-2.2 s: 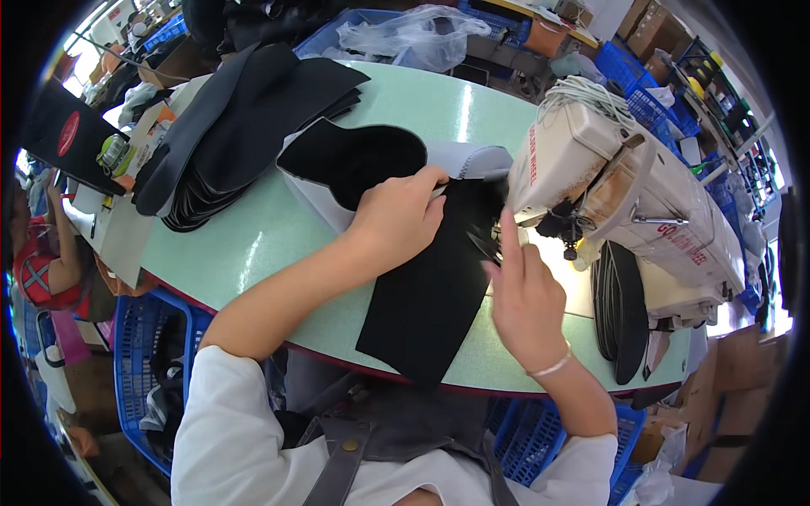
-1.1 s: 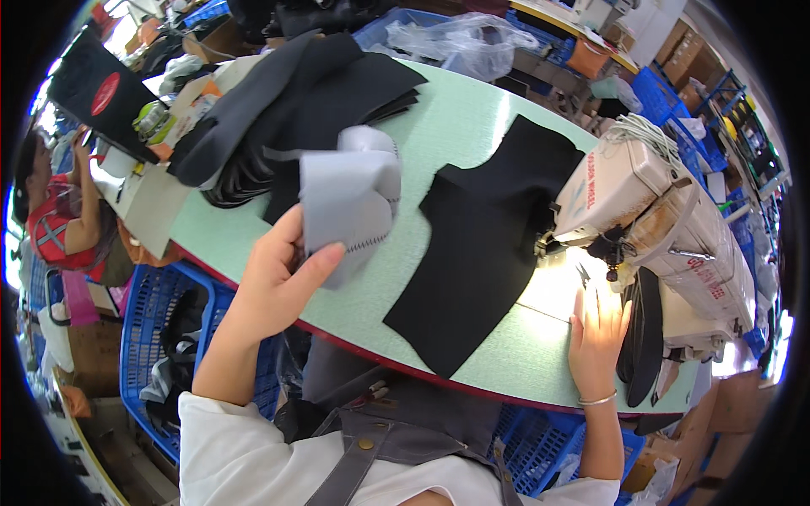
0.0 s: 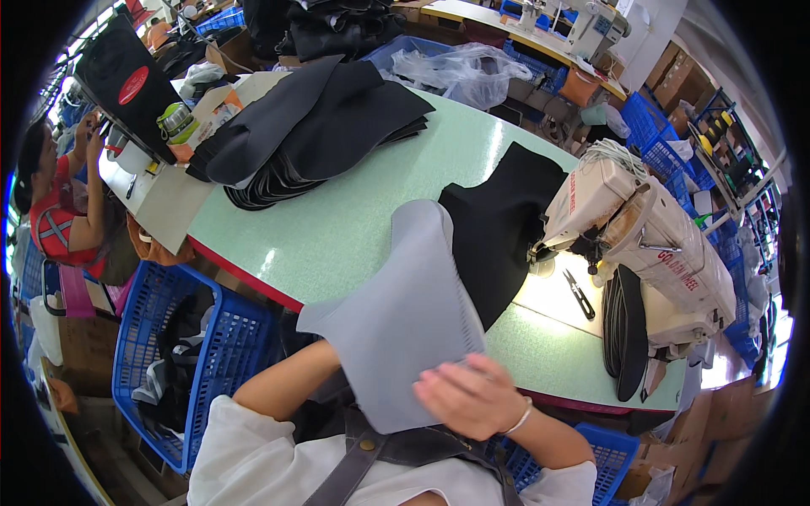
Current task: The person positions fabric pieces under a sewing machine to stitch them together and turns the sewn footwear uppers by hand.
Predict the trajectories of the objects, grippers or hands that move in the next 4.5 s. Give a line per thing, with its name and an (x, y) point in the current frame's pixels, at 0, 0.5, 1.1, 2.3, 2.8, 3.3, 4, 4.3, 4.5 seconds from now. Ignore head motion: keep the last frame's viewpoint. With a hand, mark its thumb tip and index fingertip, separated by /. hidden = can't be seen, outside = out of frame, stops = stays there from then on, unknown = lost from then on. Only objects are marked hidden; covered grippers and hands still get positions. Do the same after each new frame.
grey sewn fabric bootie: (402, 316) (414, 336) (465, 402) hidden hidden hidden hidden hidden hidden
black fabric upper with grey reverse: (499, 225) (499, 225) (499, 225) (490, 247) (493, 230) (502, 219) (500, 224) stops
left hand: (392, 330)/(415, 306) (440, 311)/(468, 305) (462, 421)/(485, 415) (396, 343)/(459, 313) (408, 291)/(467, 286) (447, 266)/(469, 262) (493, 278)/(508, 272) (490, 277)/(511, 265) (491, 283)/(513, 272)
right hand: (431, 398)/(416, 389) (404, 427)/(398, 412) (519, 411)/(525, 399) (601, 341)/(602, 324) (606, 309)/(609, 311) (600, 323)/(601, 318) (557, 286)/(551, 276) (546, 290)/(546, 278) (542, 292)/(541, 282)

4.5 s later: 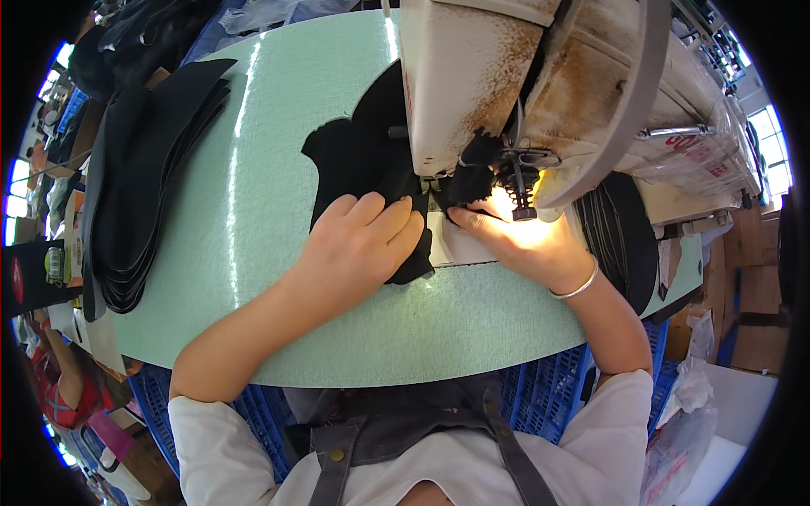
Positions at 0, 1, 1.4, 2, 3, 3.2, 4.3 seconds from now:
left hand: (389, 242)/(413, 213) (390, 251)/(420, 224) (386, 246)/(413, 212) (391, 250)/(417, 220) (384, 242)/(412, 218) (384, 253)/(419, 225) (400, 257)/(419, 231)
right hand: (471, 222)/(463, 210) (461, 235)/(450, 206) (514, 228)/(507, 213) (479, 248)/(463, 223) (466, 235)/(449, 212) (472, 243)/(457, 218) (464, 254)/(449, 225)

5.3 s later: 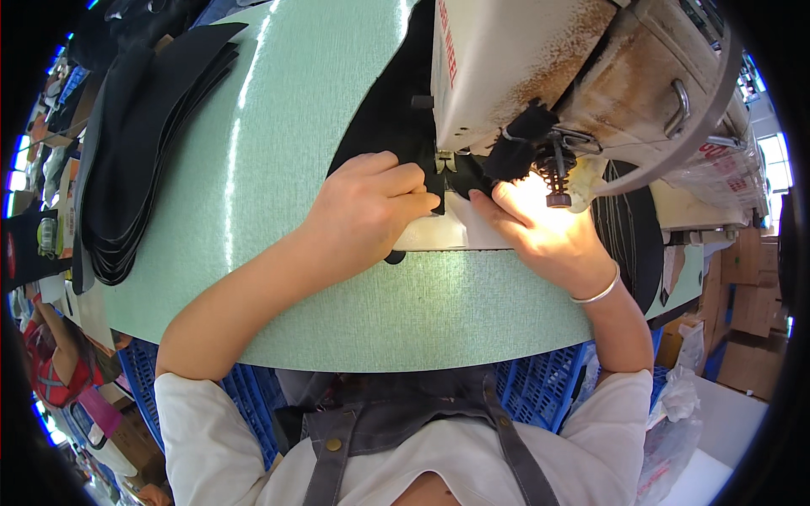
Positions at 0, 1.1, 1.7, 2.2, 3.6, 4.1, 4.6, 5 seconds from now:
black fabric upper with grey reverse: (395, 114) (397, 124) (403, 121) (404, 133) (404, 104) (404, 90) (403, 106) (401, 91)
left hand: (412, 213)/(429, 200) (405, 211)/(430, 196) (442, 218)/(454, 184) (387, 362)/(404, 351) (410, 191)/(419, 175) (386, 190)/(387, 187) (400, 223)/(406, 220) (383, 202)/(389, 195)
right hand: (506, 218)/(485, 194) (511, 228)/(493, 206) (512, 228)/(489, 200) (517, 229)/(490, 201) (468, 226)/(458, 191) (496, 206)/(476, 183) (493, 201)/(468, 176) (512, 204)/(497, 182)

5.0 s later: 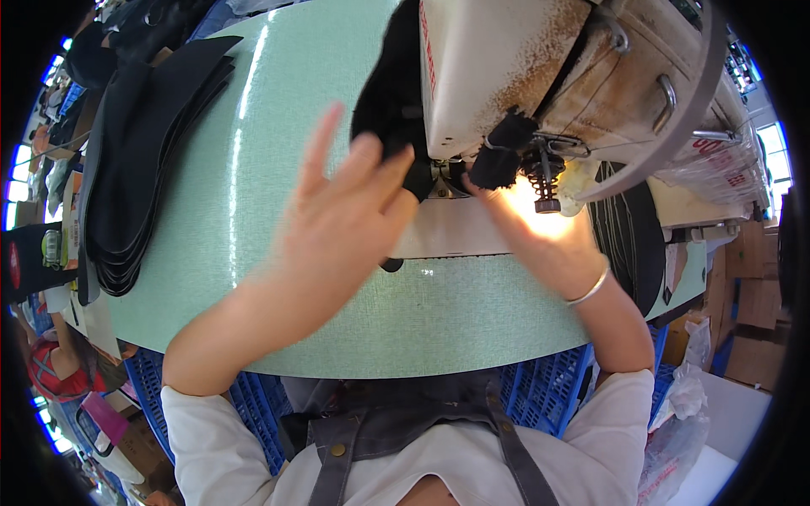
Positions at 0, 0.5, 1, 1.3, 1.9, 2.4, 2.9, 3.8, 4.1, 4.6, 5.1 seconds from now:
black fabric upper with grey reverse: (392, 101) (403, 141) (403, 138) (401, 125) (401, 92) stops
black fabric upper piece: hidden hidden hidden hidden hidden (88, 213) (85, 182) (294, 328) (316, 345) (350, 341) (353, 340)
left hand: (380, 211)/(386, 204) (390, 256)/(407, 239) (406, 242)/(419, 225) (410, 229)/(420, 211) (411, 198)/(419, 172) (260, 144)/(255, 120) (74, 166)/(78, 180) (396, 275)/(373, 190) (375, 312)/(380, 222) (435, 304)/(438, 207) (435, 300)/(443, 200)
right hand: (510, 208)/(494, 187) (493, 235)/(488, 226) (478, 237)/(463, 207) (490, 233)/(464, 195) (495, 208)/(461, 163) (575, 188)/(571, 165) (616, 139)/(620, 132) (483, 232)/(462, 194) (492, 232)/(465, 197) (489, 226)/(464, 184) (486, 229)/(461, 188)

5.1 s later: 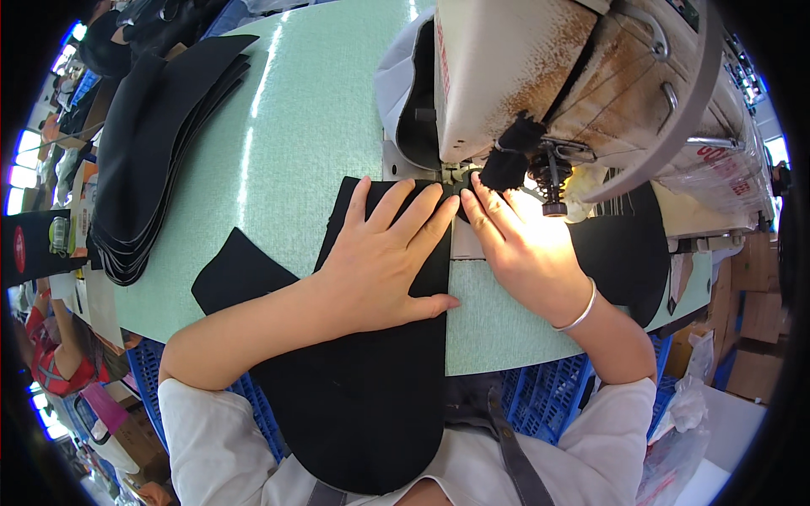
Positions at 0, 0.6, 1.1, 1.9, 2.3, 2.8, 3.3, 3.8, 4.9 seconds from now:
black fabric upper piece: (357, 339) (359, 330) (358, 326) (355, 277) (349, 250) (342, 220) (345, 196) (341, 168) (346, 128)
black fabric sole piece: (601, 247) (600, 241) (610, 244) (525, 292) (496, 293) (486, 278) (481, 256) (477, 230) (474, 201)
left hand: (440, 302)/(451, 203) (444, 283)/(449, 197) (420, 316)/(447, 203) (424, 310)/(444, 204) (424, 311)/(445, 207) (406, 344)/(446, 237) (406, 342)/(434, 284) (389, 323)/(411, 309) (409, 245)/(428, 224)
right hand: (493, 233)/(469, 191) (497, 215)/(471, 180) (504, 216)/(474, 185) (491, 236)/(469, 200) (491, 240)/(473, 203) (480, 257)/(477, 208) (486, 267)/(476, 215) (493, 227)/(476, 178) (492, 224)/(471, 186)

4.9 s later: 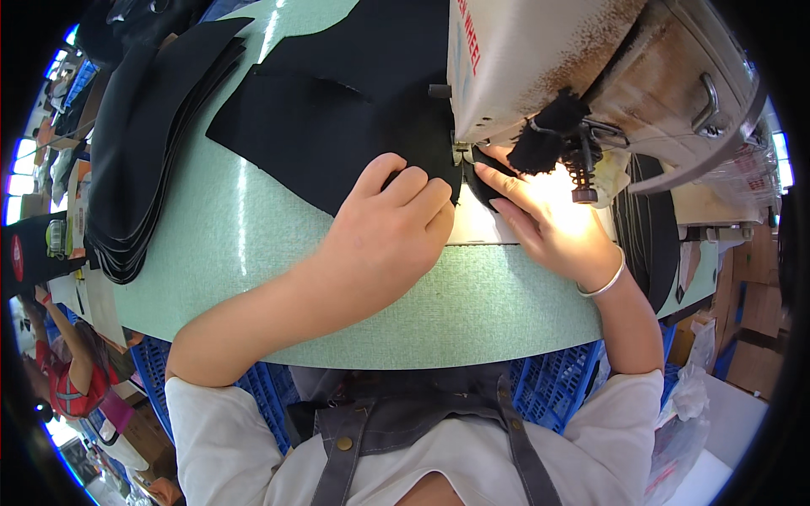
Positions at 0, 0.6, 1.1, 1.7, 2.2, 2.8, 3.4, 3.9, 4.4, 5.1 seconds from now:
black fabric upper piece: (352, 108) (348, 105) (353, 108) (343, 117) (345, 141) (343, 147) (347, 144) (349, 142) (355, 161) (355, 161)
black fabric sole piece: (486, 183) (485, 157) (486, 157) (482, 166) (486, 166) (481, 163) hidden hidden hidden hidden
left hand: (421, 230)/(440, 207) (435, 208)/(456, 181) (448, 205)/(454, 190) (406, 211)/(437, 188) (433, 220)/(452, 200) (436, 214)/(447, 198) (425, 219)/(447, 187) (438, 209)/(449, 192) outside (371, 100)/(371, 77)
right hand: (505, 207)/(484, 169) (507, 196)/(489, 171) (511, 204)/(480, 179) (520, 193)/(492, 174) (501, 212)/(487, 191) (493, 210)/(474, 186) (499, 206)/(481, 189) (487, 209)/(466, 188) (557, 200)/(561, 186) (513, 237)/(538, 202)

